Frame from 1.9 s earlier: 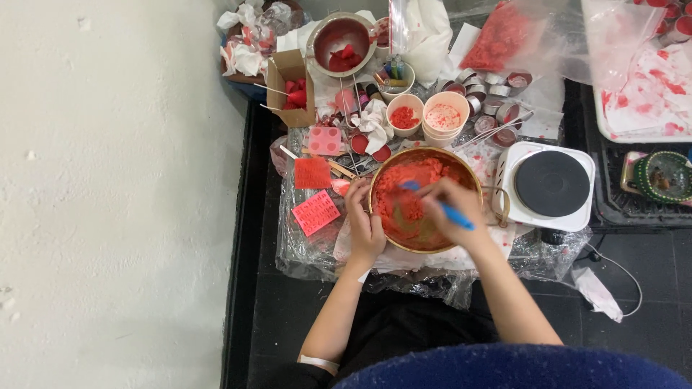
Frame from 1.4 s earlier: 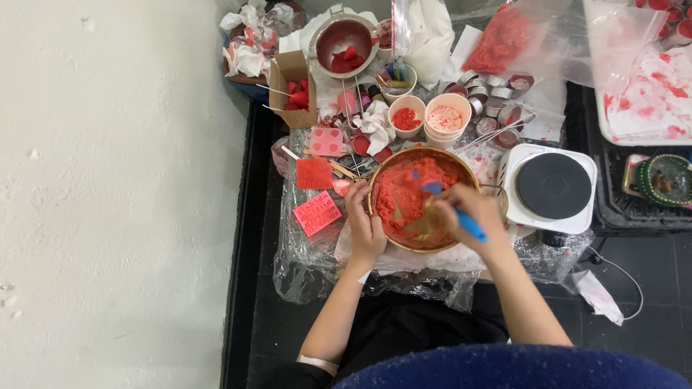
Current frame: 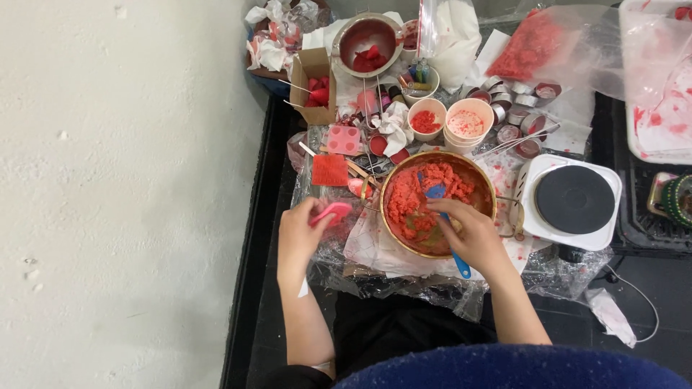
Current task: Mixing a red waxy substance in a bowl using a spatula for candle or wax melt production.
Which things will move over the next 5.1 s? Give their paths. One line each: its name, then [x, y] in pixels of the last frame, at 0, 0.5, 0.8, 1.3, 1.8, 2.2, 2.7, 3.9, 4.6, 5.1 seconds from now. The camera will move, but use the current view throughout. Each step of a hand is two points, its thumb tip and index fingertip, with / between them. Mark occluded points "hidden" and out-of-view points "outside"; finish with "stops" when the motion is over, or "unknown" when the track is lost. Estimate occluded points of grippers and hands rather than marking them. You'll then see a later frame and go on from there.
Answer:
bright pink silicone mold: [331, 214] [434, 202] [441, 194] [433, 198] [426, 197] [422, 196] [404, 197] [423, 218] [425, 223] [429, 223]
left hand: [333, 213]/[320, 211] [421, 202]/[421, 190] [408, 199]/[415, 179] [430, 214]/[427, 192] [426, 211]/[429, 202] [423, 208]/[427, 200] [405, 203]/[404, 192] [429, 216]/[433, 200] [427, 216]/[431, 205] [428, 218]/[430, 205]
right hand: [437, 220]/[431, 206] [442, 211]/[439, 197] [457, 209]/[460, 205] [448, 212]/[461, 192] [441, 212]/[457, 188] [437, 211]/[449, 183] [469, 203]/[464, 191] [445, 203]/[452, 199] [450, 201]/[456, 197] [447, 204]/[449, 197]

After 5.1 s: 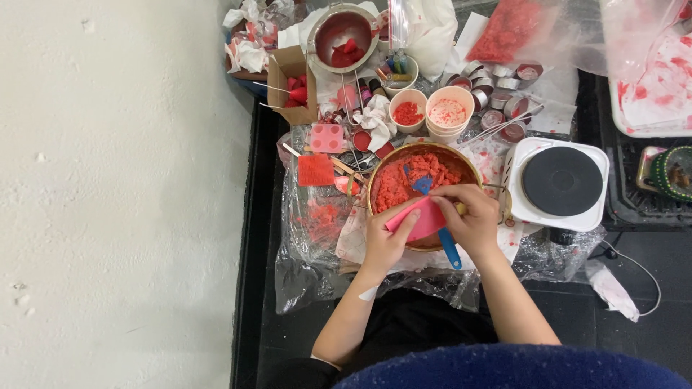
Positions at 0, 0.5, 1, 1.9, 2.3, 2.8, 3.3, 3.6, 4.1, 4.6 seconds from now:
bright pink silicone mold: [417, 218] [415, 214] [407, 217] [413, 213] [392, 200] [330, 202] [347, 195] [374, 197] [386, 205] [380, 203]
left hand: [416, 213]/[418, 200] [412, 208]/[415, 194] [408, 204]/[411, 197] [411, 201]/[412, 195] [385, 188]/[385, 180] [312, 189]/[319, 182] [329, 193]/[326, 178] [361, 200]/[357, 183] [393, 212]/[387, 197] [385, 206]/[376, 197]
right hand: [435, 197]/[436, 190] [438, 198]/[438, 190] [425, 201]/[433, 198] [438, 206]/[439, 198] [446, 207]/[446, 201] [465, 188]/[466, 182] [427, 199]/[442, 197] [397, 222]/[403, 206] [409, 211]/[414, 201] [414, 203]/[417, 198]

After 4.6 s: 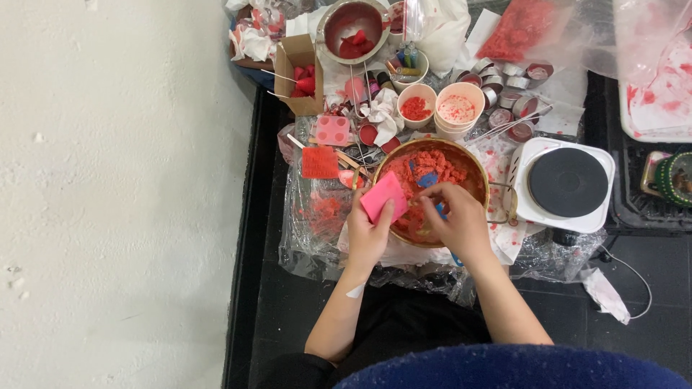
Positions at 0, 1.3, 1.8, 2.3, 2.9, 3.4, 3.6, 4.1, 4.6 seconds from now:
bright pink silicone mold: [385, 199] [318, 163] stops
left hand: [391, 202]/[381, 192] [324, 203]/[316, 190] [319, 204]/[318, 199] [313, 203]/[313, 198] [317, 206]/[315, 201] [318, 205]/[313, 196] stops
right hand: [422, 200]/[424, 194] [391, 221]/[390, 214] [331, 223]/[326, 204] [329, 198]/[331, 192] [327, 199]/[330, 193] [331, 202]/[329, 190] [333, 199]/[332, 193] stops

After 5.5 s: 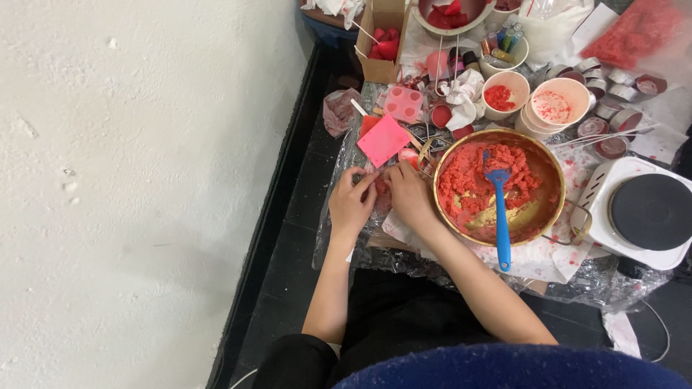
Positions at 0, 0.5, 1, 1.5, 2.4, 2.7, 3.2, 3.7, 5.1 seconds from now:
right hand: [390, 182]/[390, 178] [389, 178]/[388, 174] [391, 184]/[391, 180] [386, 189]/[386, 174] [462, 171]/[458, 159] [401, 193]/[399, 184] [387, 179]/[387, 170] [384, 178]/[390, 175] [372, 185]/[373, 178]

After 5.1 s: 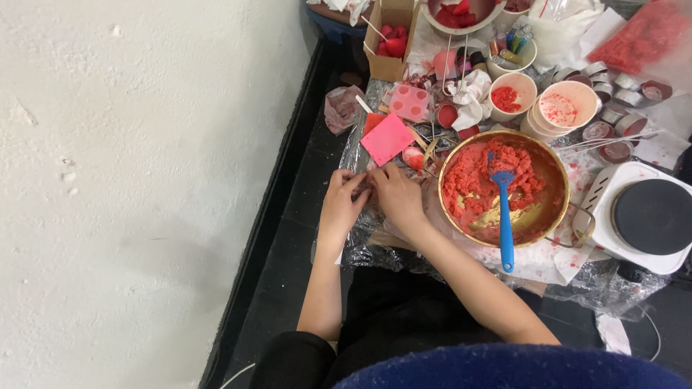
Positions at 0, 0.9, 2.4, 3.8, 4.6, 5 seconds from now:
bright pink silicone mold: [387, 139] [387, 139] [387, 139] [387, 139] [395, 149] [413, 189]
left hand: [369, 192]/[366, 174] [370, 193]/[364, 173] [368, 191]/[359, 178] [366, 188]/[363, 179] [381, 162]/[361, 130] [385, 202]/[382, 175]
right hand: [373, 183]/[375, 175] [377, 186]/[373, 170] [375, 182]/[373, 178] [388, 204]/[389, 194] [504, 206]/[516, 208] [506, 212]/[515, 209]

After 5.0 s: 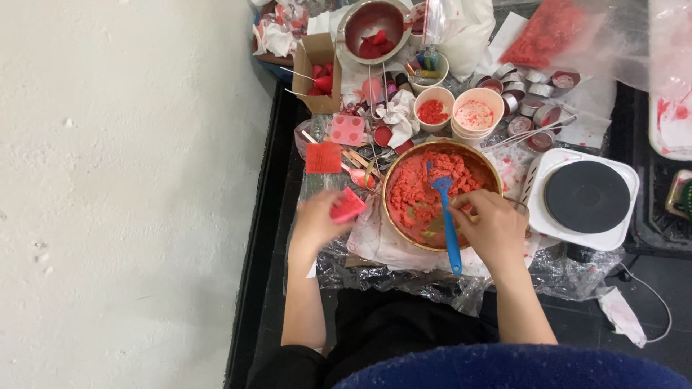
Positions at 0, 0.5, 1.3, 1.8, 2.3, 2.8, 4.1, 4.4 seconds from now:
red square silicone mold: [323, 158] [334, 164] [340, 199] stops
wax-stained white plastic spoon: [350, 171] [350, 171] [349, 173] [392, 192] [439, 199] [431, 202] [427, 203] [374, 198]
left hand: [351, 217]/[344, 194] [343, 181]/[327, 142] [351, 180]/[352, 171] [401, 189]/[400, 187] [444, 204]/[443, 186] [432, 208]/[449, 191] [435, 203]/[436, 195] [391, 189]/[387, 191]
right hand: [450, 209]/[458, 205] [449, 219]/[450, 204] [447, 220]/[457, 213] [445, 205]/[445, 183] [455, 198]/[471, 170] [455, 198]/[464, 182] [443, 202]/[448, 171] [445, 202]/[447, 175]

